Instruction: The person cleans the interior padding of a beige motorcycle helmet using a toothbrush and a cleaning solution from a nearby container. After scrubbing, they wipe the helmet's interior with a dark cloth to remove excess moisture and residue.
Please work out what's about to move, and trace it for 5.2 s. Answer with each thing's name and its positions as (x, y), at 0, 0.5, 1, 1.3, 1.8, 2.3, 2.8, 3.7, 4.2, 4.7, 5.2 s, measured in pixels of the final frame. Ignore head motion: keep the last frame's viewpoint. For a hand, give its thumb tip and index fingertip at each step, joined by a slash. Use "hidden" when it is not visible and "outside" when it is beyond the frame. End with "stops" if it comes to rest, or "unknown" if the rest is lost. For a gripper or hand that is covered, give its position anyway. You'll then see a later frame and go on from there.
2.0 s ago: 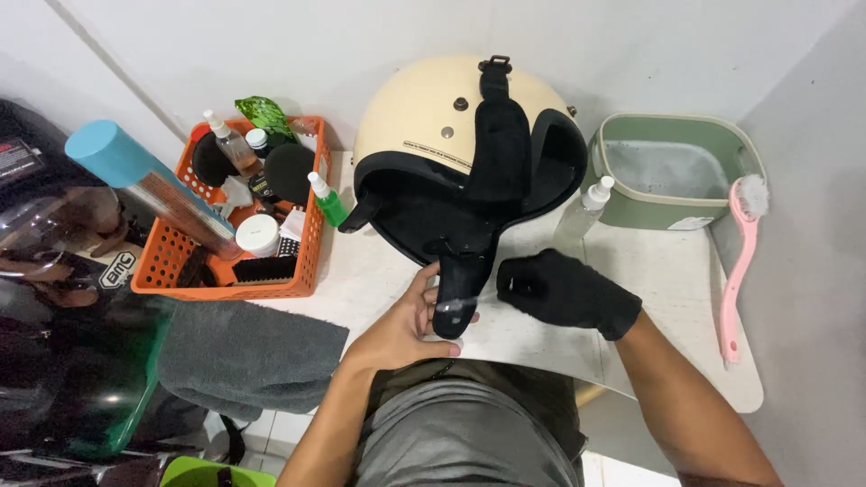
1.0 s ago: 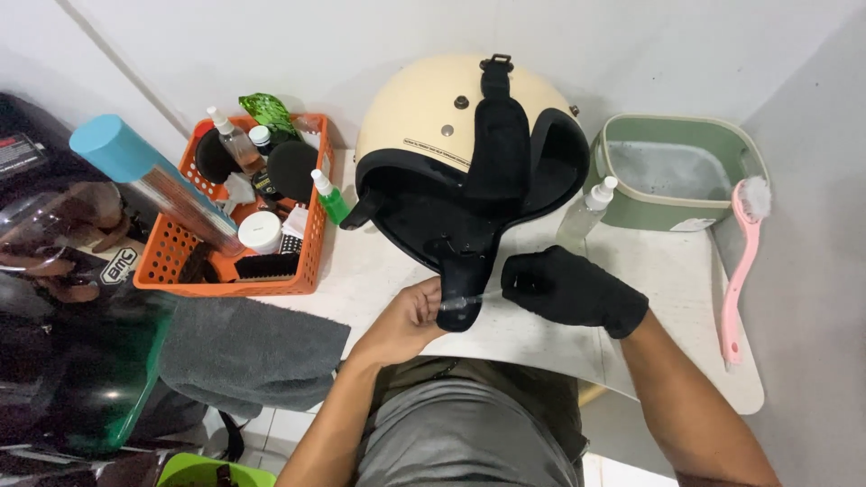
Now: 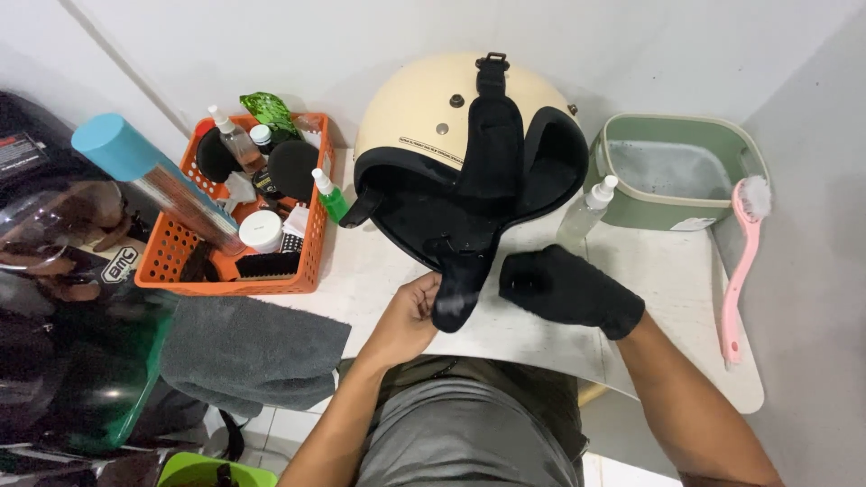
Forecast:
clear toothbrush: (484, 294) (486, 306) (543, 270) (550, 286) (553, 297) stops
clear spray bottle with white nozzle: (585, 215) (585, 215) (585, 215) (585, 215) (587, 215) (588, 213) (508, 282) (497, 322) (500, 312) (598, 207) (588, 195)
right hand: (508, 288)/(504, 286) (509, 296)/(500, 288) (563, 271)/(558, 258) (569, 270)/(567, 261) (580, 208)/(621, 172) (570, 199)/(587, 170) (494, 290)/(483, 255) (481, 329)/(459, 304) (475, 325)/(455, 283) (600, 190)/(622, 155) (615, 185)/(646, 159)

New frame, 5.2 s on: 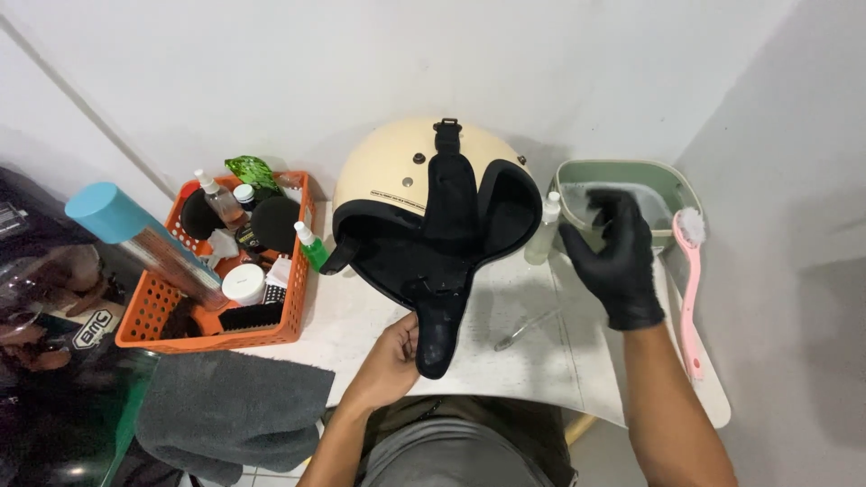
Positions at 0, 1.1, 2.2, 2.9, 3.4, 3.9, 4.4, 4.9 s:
clear toothbrush: (528, 327) (484, 305) (478, 314) (477, 328) (469, 324) (463, 343) (460, 325) (461, 317)
left hand: (438, 347)/(450, 328) (454, 355)/(460, 349) (451, 351)/(463, 340) (453, 365)/(460, 345) stops
right hand: (565, 223)/(588, 199) (488, 298)/(486, 296) (487, 313)/(487, 310) (485, 326)/(484, 324) (478, 326)/(480, 319) (463, 346)/(466, 341) (468, 325)/(470, 321) (467, 320)/(470, 315)

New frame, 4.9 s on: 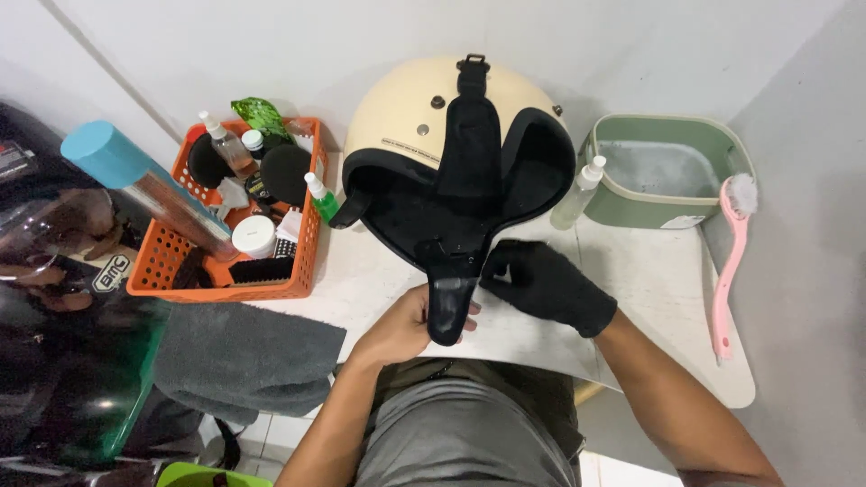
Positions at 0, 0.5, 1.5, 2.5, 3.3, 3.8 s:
clear toothbrush: (479, 281) (476, 287) (470, 316) (494, 271) (489, 275) (481, 287)
right hand: (485, 284)/(489, 280) (481, 289)/(486, 284) (475, 316)/(477, 312) (505, 274)/(506, 269) (500, 277)/(501, 271) (492, 281)/(493, 281)

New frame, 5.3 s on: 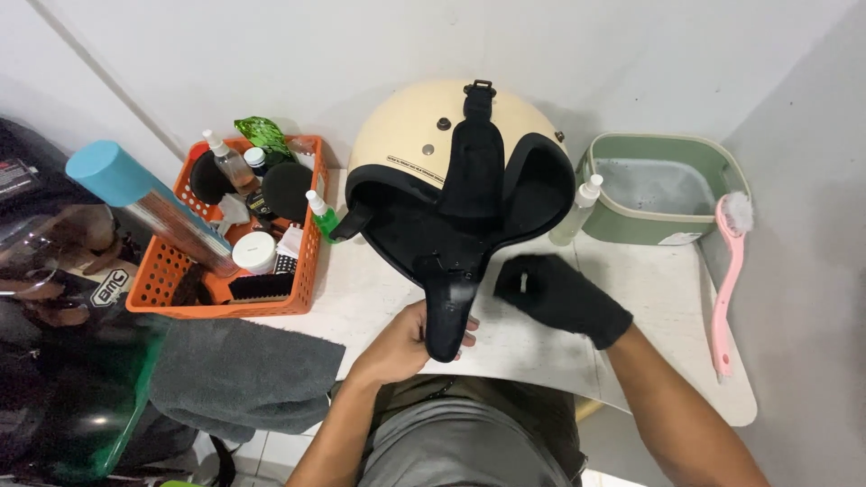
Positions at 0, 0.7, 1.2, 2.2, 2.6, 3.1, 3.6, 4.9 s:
clear toothbrush: (487, 288) (475, 289) (474, 298) (470, 279) (470, 272) (471, 269) (470, 264) (471, 299)
left hand: (466, 354)/(471, 328) (468, 353)/(473, 330) (466, 353)/(470, 327) (464, 354)/(471, 328) (465, 354)/(470, 328) (465, 353)/(468, 329) (467, 354)/(469, 329) (454, 341)/(470, 312)
right hand: (502, 290)/(500, 285) (484, 289)/(482, 282) (493, 302)/(487, 293) (487, 282)/(487, 278) (490, 280)/(489, 279) (487, 274)/(485, 272) (483, 270)/(497, 283) (487, 299)/(488, 297)

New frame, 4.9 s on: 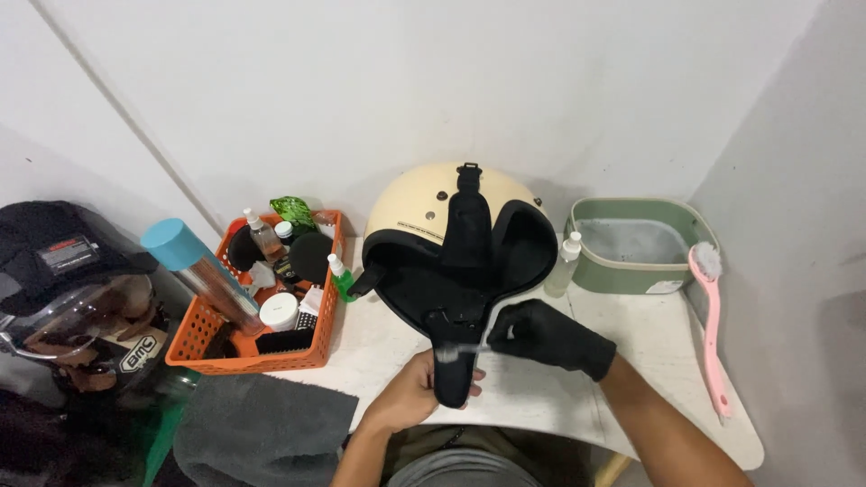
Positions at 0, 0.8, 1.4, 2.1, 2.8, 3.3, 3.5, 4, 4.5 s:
clear toothbrush: (478, 348) (477, 342) (478, 341) (477, 356) (477, 377) (482, 384) (481, 376) (598, 261) (630, 241)
right hand: (492, 347)/(493, 346) (490, 341)/(493, 343) (494, 340)/(491, 339) (488, 356)/(491, 351) (488, 376)/(488, 371) (493, 386)/(494, 377) (496, 374)/(497, 369) (620, 260)/(619, 275) (640, 231)/(640, 223)

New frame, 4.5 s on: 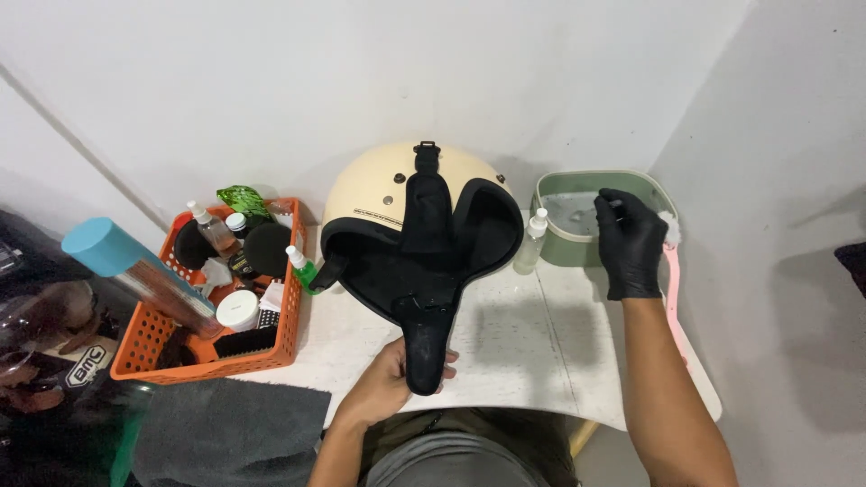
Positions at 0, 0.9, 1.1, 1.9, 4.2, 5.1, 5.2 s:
clear toothbrush: (593, 211) (581, 208) (598, 209) (629, 215) hidden (459, 340) (453, 342)
right hand: (602, 201)/(602, 193) (592, 204)/(586, 198) (620, 196)/(612, 189) (676, 210)/(663, 204) (335, 440)/(348, 431) (476, 333)/(464, 325) (470, 337)/(464, 329)

